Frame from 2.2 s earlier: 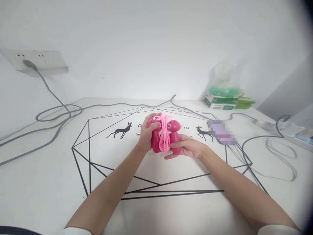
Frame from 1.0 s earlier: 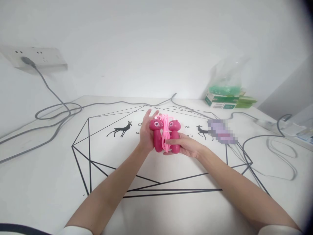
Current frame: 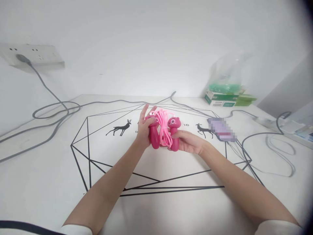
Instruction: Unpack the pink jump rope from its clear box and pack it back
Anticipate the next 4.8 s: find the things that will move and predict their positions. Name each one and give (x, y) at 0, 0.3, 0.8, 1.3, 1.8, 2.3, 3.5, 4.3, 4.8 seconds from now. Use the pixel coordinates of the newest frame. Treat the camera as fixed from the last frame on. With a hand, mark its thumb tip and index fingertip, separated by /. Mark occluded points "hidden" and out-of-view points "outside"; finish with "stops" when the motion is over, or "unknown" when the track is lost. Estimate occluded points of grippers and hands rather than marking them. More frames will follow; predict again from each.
pink jump rope: (164, 131) (165, 131) (165, 131) (166, 131) (167, 133) (167, 133) (169, 132) (168, 136) (169, 135)
left hand: (156, 118)/(148, 105) (156, 118)/(151, 105) (157, 119)/(152, 106) (160, 119)/(156, 112) (155, 118)/(159, 117) unknown
right hand: (170, 137)/(164, 135) (175, 144)/(166, 140) (177, 144)/(167, 140) (170, 142)/(165, 139) (167, 147)/(161, 138) (166, 146)/(164, 140) (168, 144)/(164, 137) (172, 150)/(165, 143) (174, 147)/(166, 141)

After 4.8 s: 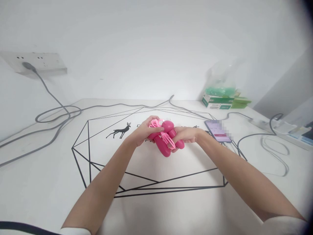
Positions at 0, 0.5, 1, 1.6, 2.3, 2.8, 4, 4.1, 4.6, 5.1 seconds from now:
pink jump rope: (166, 136) (164, 129) (166, 126) (168, 128) (169, 127) (171, 127) (171, 129) (171, 130) (175, 129) (177, 129)
right hand: (171, 148)/(163, 143) (172, 125)/(168, 125) (185, 116)/(174, 120) (184, 118)/(176, 122) (191, 119)/(183, 116) (186, 118)/(187, 117) (187, 118)/(184, 120) (185, 118)/(183, 119) (186, 119)/(188, 119) (188, 119)/(188, 118)

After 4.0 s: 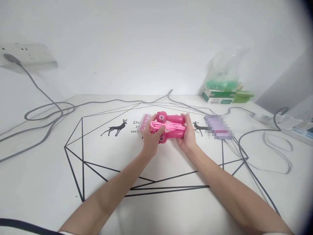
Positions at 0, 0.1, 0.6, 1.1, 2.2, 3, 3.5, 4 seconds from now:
pink jump rope: (168, 127) (168, 127) (172, 126) (174, 126) (183, 122) (190, 125) (191, 124) (192, 123)
left hand: (165, 126)/(157, 115) (165, 126)/(157, 114) (170, 124)/(163, 115) (175, 140)/(164, 111) (168, 128)/(164, 112) (168, 136)/(173, 119) (166, 136)/(175, 122) (172, 130)/(175, 122)
right hand: (185, 114)/(182, 116) (183, 114)/(182, 115) (185, 115)/(187, 115) (186, 115)/(187, 114) (193, 115)/(199, 115) (197, 119)/(203, 119) (199, 119)/(205, 119) (201, 118)/(207, 119)

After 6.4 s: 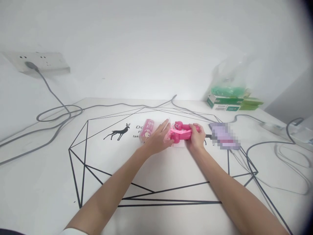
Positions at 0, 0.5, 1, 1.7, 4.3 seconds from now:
pink jump rope: (182, 132) (180, 131) (178, 133) (173, 134) (162, 134)
left hand: (172, 140)/(172, 125) (173, 140)/(172, 124) (173, 141)/(173, 124) (172, 141)/(174, 124) (161, 144)/(160, 128)
right hand: (191, 124)/(194, 124) (188, 125)/(189, 124) (187, 123)/(186, 125) (182, 125)/(179, 124) (174, 124)/(171, 121)

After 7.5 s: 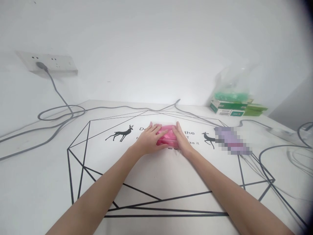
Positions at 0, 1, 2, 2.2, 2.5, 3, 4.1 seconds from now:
left hand: (168, 146)/(168, 131) (168, 145)/(168, 131) (178, 139)/(179, 129) (179, 138)/(180, 128) (179, 136)/(179, 128) (179, 137)/(181, 132) (179, 137)/(180, 133)
right hand: (174, 126)/(179, 121) (170, 130)/(176, 119) (180, 132)/(178, 120) (181, 131)/(179, 121) (180, 133)/(178, 122) (179, 129)/(175, 119) (181, 133)/(175, 125)

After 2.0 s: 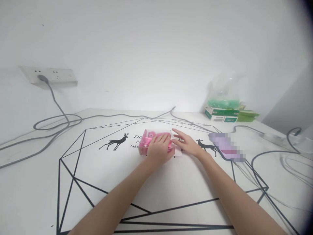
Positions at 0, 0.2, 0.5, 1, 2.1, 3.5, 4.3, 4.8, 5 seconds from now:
left hand: (171, 147)/(172, 136) (172, 146)/(172, 136) (171, 144)/(172, 136) (171, 145)/(173, 140) (172, 145)/(173, 141) (174, 148)/(175, 146) (173, 146)/(173, 139) (166, 153)/(165, 136) (164, 152)/(164, 136)
right hand: (173, 140)/(171, 128) (173, 139)/(172, 129) (173, 141)/(172, 130) (172, 137)/(169, 126) (174, 140)/(169, 133) (174, 142)/(169, 138) (174, 136)/(171, 131) unknown

